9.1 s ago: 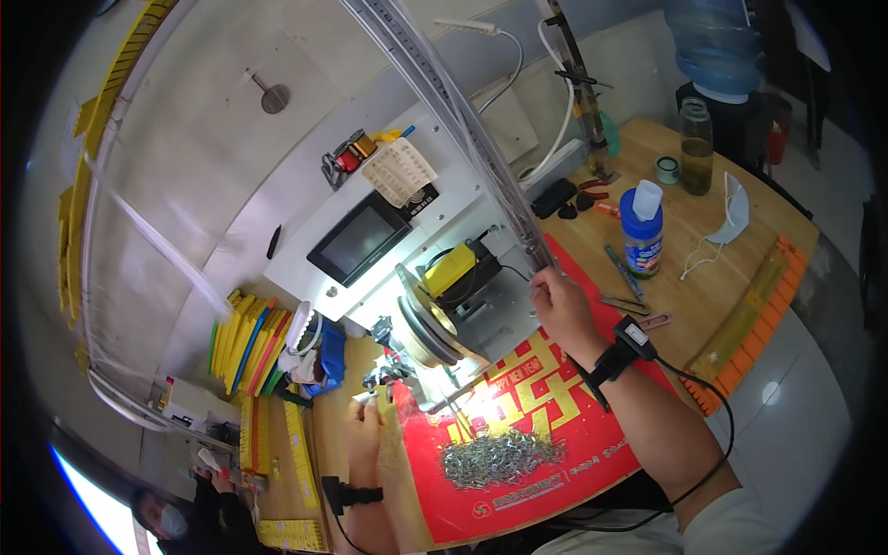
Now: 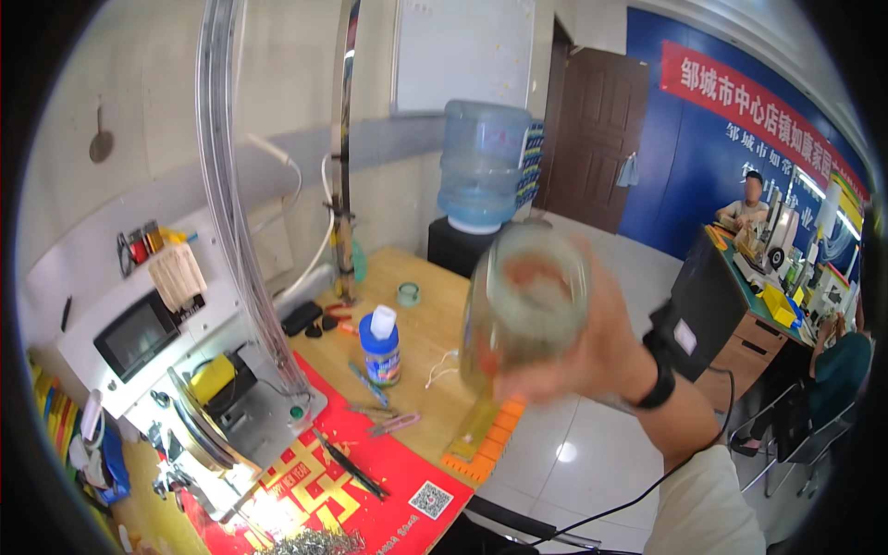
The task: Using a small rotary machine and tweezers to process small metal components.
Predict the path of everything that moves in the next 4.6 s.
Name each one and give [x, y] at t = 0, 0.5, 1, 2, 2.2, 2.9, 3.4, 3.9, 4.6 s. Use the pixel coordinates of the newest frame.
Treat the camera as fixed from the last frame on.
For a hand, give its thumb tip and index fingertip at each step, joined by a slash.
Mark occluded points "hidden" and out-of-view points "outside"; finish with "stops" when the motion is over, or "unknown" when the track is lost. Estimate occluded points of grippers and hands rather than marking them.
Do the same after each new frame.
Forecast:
glass jar of tea: [524, 312] [450, 260] [424, 280] [424, 280] [424, 280] [424, 280] [424, 280] [424, 280] hidden
black tweezers: [351, 466] [351, 466] [351, 466] [368, 447] [367, 454] [233, 527] [233, 526] [355, 485] [340, 484]
right hand: [492, 373]/[504, 255] [437, 252]/[463, 228] [445, 255]/[466, 235] [401, 446]/[397, 426] [361, 456]/[358, 453] [233, 535]/[199, 505] [227, 529]/[195, 498] [377, 493]/[357, 484] [384, 485]/[367, 475]

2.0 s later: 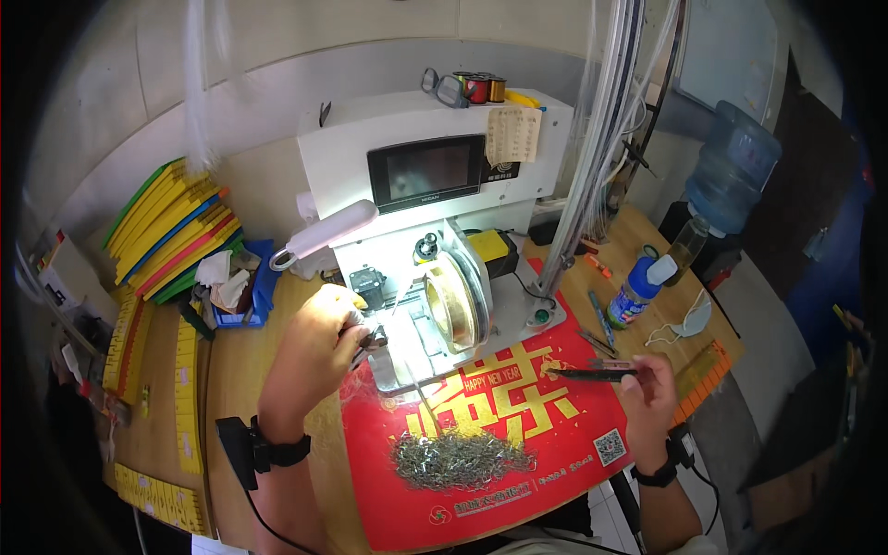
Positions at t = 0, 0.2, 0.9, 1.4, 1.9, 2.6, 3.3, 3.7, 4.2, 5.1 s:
black tweezers: [594, 373] [593, 379] [422, 409] [426, 408] [563, 406] [552, 400] stops
white paper tissue: [214, 271] [214, 271] [214, 271] [214, 271] [214, 271] [214, 271] [214, 271] [215, 269] [282, 385] [513, 498]
left hand: [359, 332]/[355, 321] [365, 323]/[367, 312] [354, 325]/[357, 317] [356, 324]/[358, 321] [244, 368]/[242, 350] [212, 339]/[202, 313] [202, 328]/[191, 306] [213, 273]/[199, 263] [251, 396]/[257, 376] [465, 499]/[455, 466]
right hand: [621, 385]/[630, 364] [584, 379]/[581, 375] [408, 414]/[399, 373] [409, 406]/[403, 364] [568, 420]/[558, 404] [573, 416]/[567, 400] [574, 416]/[568, 401] [577, 413]/[572, 402] [595, 413]/[592, 400] [548, 456]/[542, 440]

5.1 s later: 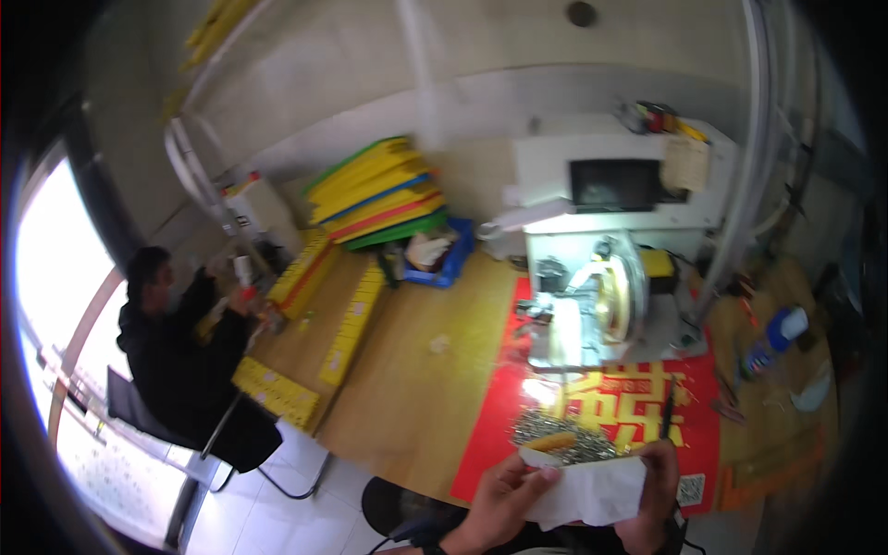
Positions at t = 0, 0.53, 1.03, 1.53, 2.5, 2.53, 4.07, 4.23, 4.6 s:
white paper tissue: [590, 490] [594, 479] [524, 473] [518, 488] [453, 488] [457, 488] hidden hidden hidden
left hand: [553, 471]/[560, 444] [590, 542]/[593, 458] [500, 470]/[525, 440] [432, 491]/[479, 457] [394, 494]/[409, 456] [394, 492]/[409, 456] outside outside outside
right hand: [637, 463]/[639, 448] [595, 473]/[612, 466] [536, 491]/[550, 471] [530, 498]/[539, 477] [415, 493]/[424, 462] [422, 490]/[431, 460] outside outside outside

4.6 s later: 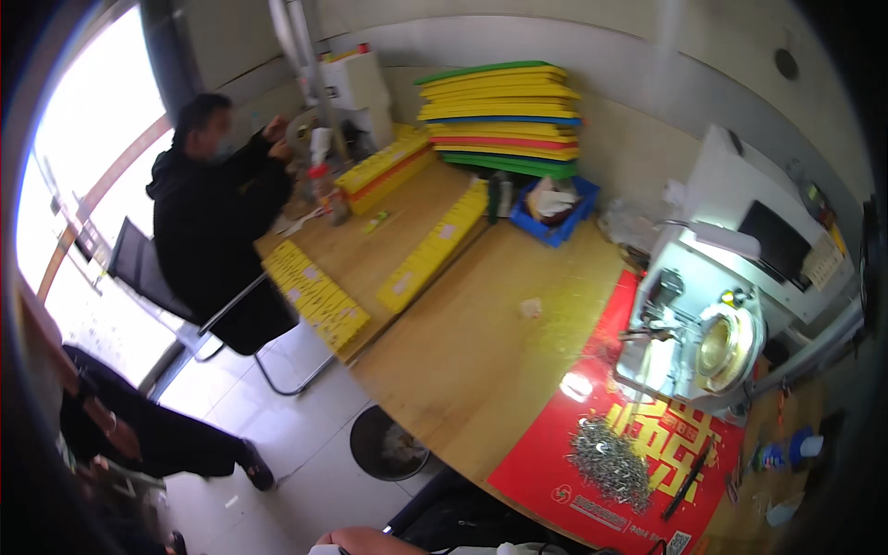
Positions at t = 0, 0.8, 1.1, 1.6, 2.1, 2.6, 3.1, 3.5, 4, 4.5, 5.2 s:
white paper tissue: hidden hidden hidden hidden hidden hidden hidden [688, 541] [688, 529] [687, 514] hidden
left hand: outside outside/[689, 501] unknown

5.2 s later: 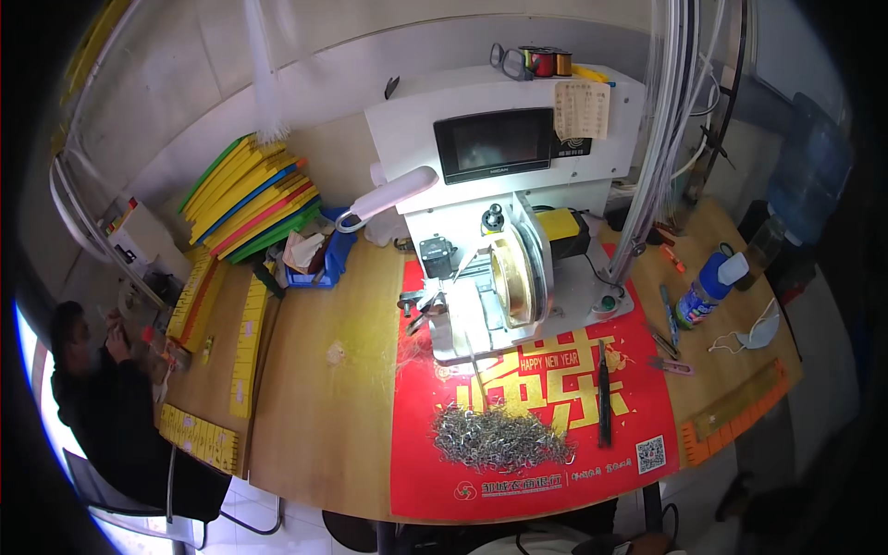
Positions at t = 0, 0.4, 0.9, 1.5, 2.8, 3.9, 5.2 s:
left hand: outside outside outside outside outside/[705, 547] unknown

